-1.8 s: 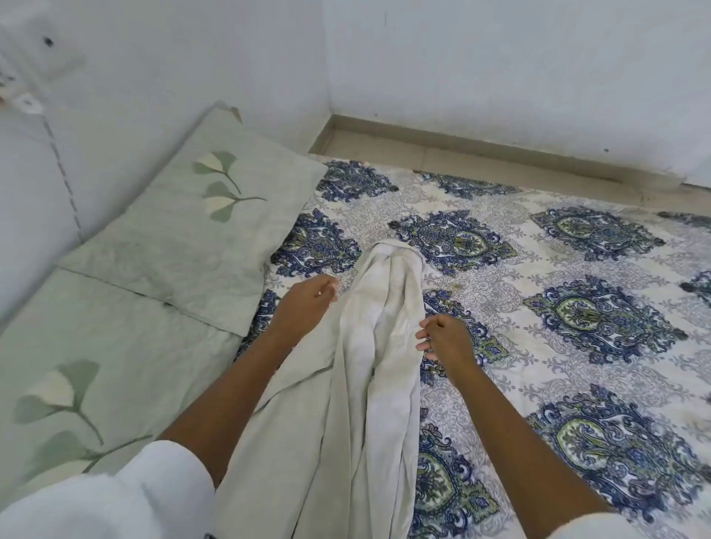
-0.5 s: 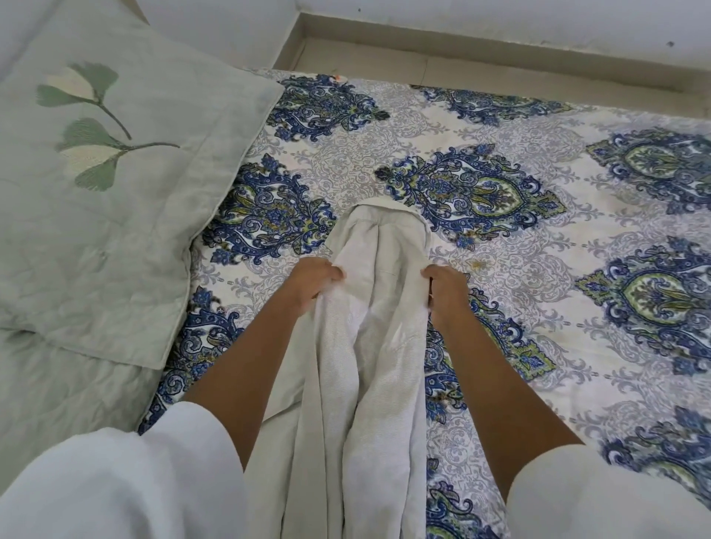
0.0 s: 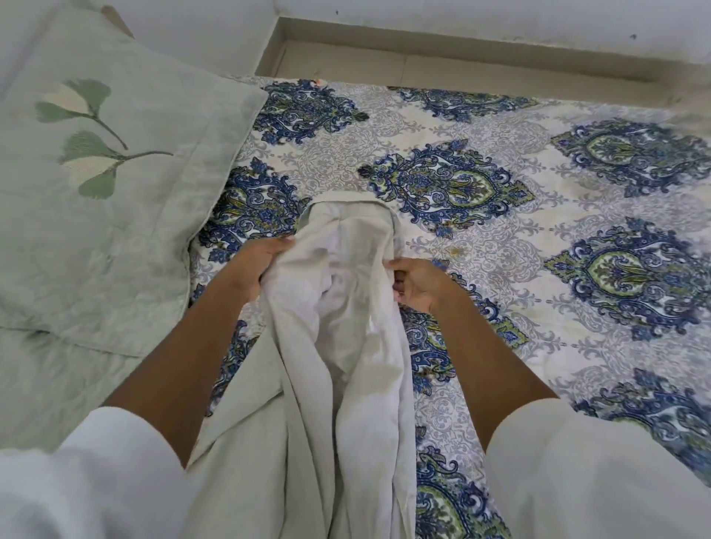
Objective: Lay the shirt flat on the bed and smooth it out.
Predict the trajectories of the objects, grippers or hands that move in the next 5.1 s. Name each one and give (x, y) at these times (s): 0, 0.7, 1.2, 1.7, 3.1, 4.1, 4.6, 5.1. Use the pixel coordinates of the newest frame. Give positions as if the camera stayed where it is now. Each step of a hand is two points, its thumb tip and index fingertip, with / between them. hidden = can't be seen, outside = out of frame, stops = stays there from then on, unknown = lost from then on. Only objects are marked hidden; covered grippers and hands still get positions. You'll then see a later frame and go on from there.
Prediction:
cream long-sleeved shirt: (331, 406) outside hidden hidden outside (506, 410) (497, 441) (477, 433)
left hand: (297, 241)/(302, 249) (140, 367)/(110, 388) unknown
right hand: (383, 268)/(385, 266) (557, 343)/(562, 333) unknown

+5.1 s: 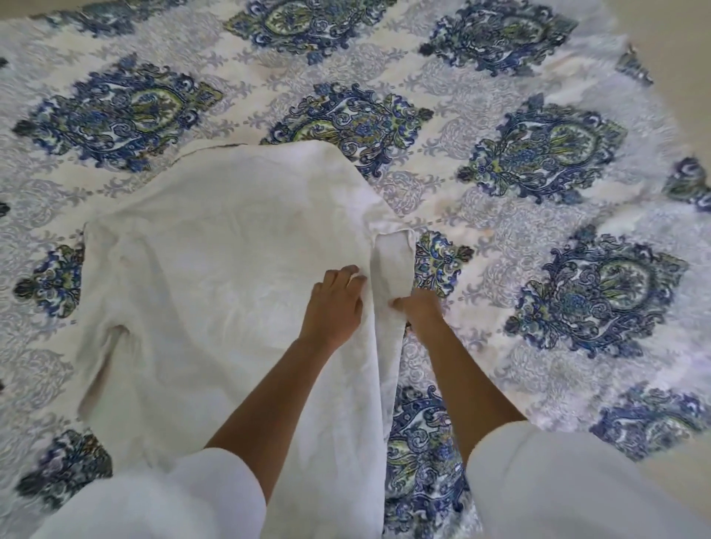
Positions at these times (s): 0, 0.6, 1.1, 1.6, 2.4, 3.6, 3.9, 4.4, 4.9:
cream long-sleeved shirt: (253, 339) (258, 336) (280, 314) (270, 303) (259, 323) (292, 368) (288, 373) stops
left hand: (348, 304)/(356, 290) (353, 261)/(349, 240) (307, 156)/(310, 140) (283, 146)/(276, 154) (355, 268)/(356, 262) (394, 473)/(388, 446) (427, 506)/(411, 456) (384, 513)/(371, 476) (210, 516)/(199, 493)
right hand: (391, 304)/(399, 301) (478, 175)/(499, 168) (397, 161)/(384, 158) (398, 136)/(392, 137) (385, 257)/(381, 257) (467, 419)/(465, 433) (469, 467)/(467, 459) (461, 445)/(465, 445) (326, 471)/(314, 466)

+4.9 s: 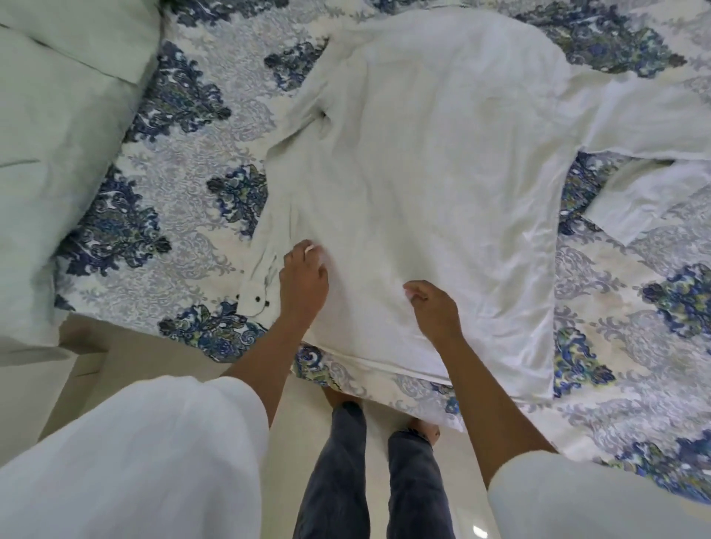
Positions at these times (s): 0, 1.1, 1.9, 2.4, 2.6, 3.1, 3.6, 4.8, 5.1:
cream long-sleeved shirt: (433, 200) (418, 170) (432, 175) (425, 164) (425, 170) (436, 191) (429, 186) stops
left hand: (317, 267)/(315, 251) (117, 75)/(109, 63) (289, 58)/(292, 72) (288, 44)/(292, 56) (301, 42)/(303, 67) (293, 39)/(294, 42) (260, 54)/(253, 49) (293, 256)/(295, 259) (292, 311)/(296, 304)
right hand: (412, 294)/(402, 288) (346, 153)/(342, 151) (336, 60)/(322, 53) (335, 44)/(324, 40) (348, 44)/(335, 31) (378, 30)/(377, 32) (377, 105)/(372, 102) (386, 277)/(383, 271) (423, 334)/(413, 332)

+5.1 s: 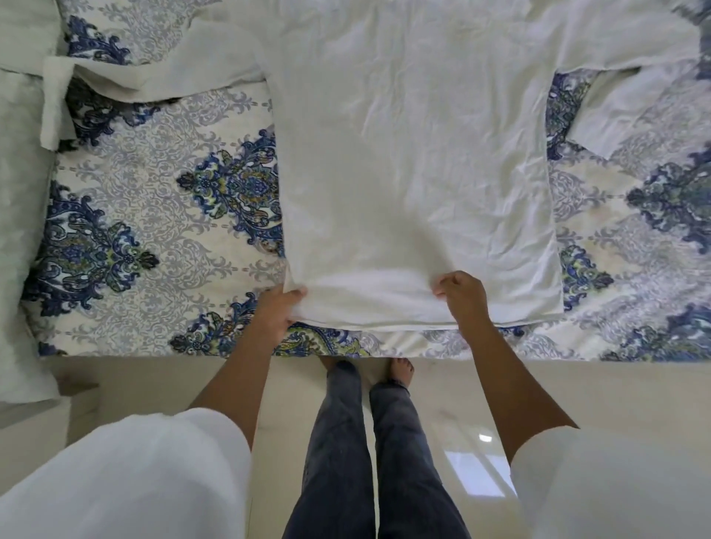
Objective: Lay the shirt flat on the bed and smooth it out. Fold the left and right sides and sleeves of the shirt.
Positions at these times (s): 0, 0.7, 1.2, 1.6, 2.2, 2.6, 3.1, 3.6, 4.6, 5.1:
cream long-sleeved shirt: (413, 139) (404, 139) (408, 167) (408, 167) (408, 167) (408, 167) (405, 129) (396, 125) (398, 110) (405, 118)
left hand: (309, 294)/(309, 286) (288, 278)/(291, 286) (379, 206)/(372, 180) (342, 139)/(332, 107) (310, 44)/(293, 12) (332, 14)/outside outside outside outside (313, 11)/outside
right hand: (443, 284)/(434, 285) (563, 285)/(562, 278) (388, 220)/(386, 199) (364, 152)/(362, 129) (443, 36)/(453, 18) (413, 10)/outside outside outside outside outside

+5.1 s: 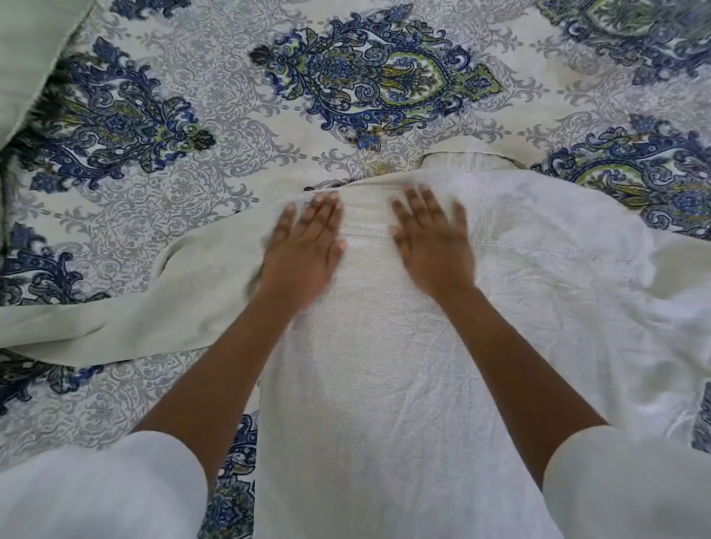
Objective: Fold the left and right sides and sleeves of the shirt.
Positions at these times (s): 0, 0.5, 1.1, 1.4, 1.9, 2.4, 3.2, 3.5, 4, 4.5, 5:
cream long-sleeved shirt: (461, 433) (461, 433) (461, 433) (468, 412) (473, 402) (471, 404) (433, 420) (433, 420) (449, 429) (460, 441) (467, 486)
left hand: (342, 242)/(336, 205) (321, 277)/(323, 262) (460, 249)/(453, 209) (532, 223)/(531, 200) (561, 196)/(557, 193) (565, 187)/(560, 189) (548, 321)/(544, 276) (568, 421)/(566, 374) (645, 518)/(647, 459) outside outside
right hand: (396, 227)/(396, 200) (419, 257)/(416, 239) (537, 237)/(536, 206) (681, 212)/(662, 202) outside/(706, 239) (656, 218)/(649, 217) (594, 328)/(593, 292) (623, 421)/(625, 386) (681, 503)/(682, 511) outside outside

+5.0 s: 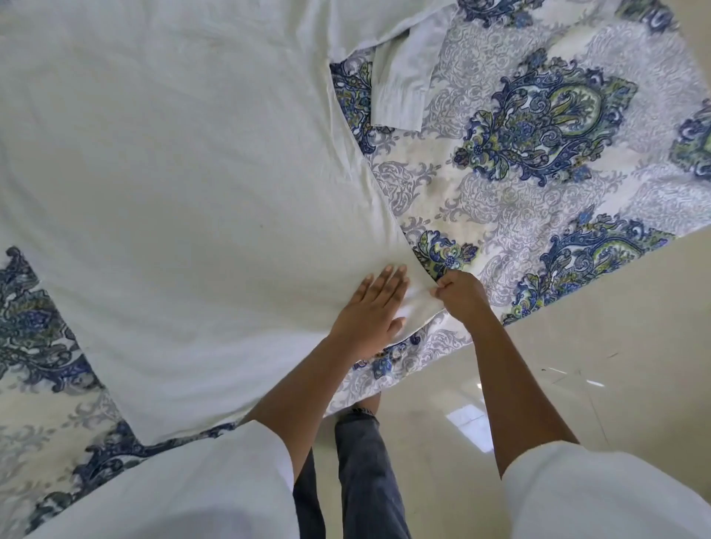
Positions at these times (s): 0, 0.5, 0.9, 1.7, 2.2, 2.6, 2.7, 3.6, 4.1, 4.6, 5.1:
cream long-sleeved shirt: (194, 194) (208, 186) (212, 197) (206, 199) (206, 199) (206, 199) (206, 199) (215, 79) (239, 46) (253, 53) (230, 60)
left hand: (401, 314)/(403, 274) (323, 372)/(325, 332) (222, 430)/(224, 422) (201, 379)/(202, 367) (164, 306)/(130, 274) (157, 266)/(138, 232) (169, 233)/(167, 211) (367, 69)/(357, 31) (416, 58)/(402, 22) outside outside
right hand: (430, 291)/(434, 291) (402, 332)/(406, 296) (386, 369)/(375, 358) (309, 340)/(317, 337) (205, 297)/(204, 266) (228, 222)/(236, 193) (249, 202)/(248, 177) (463, 33)/(469, 27) (542, 15)/outside outside outside

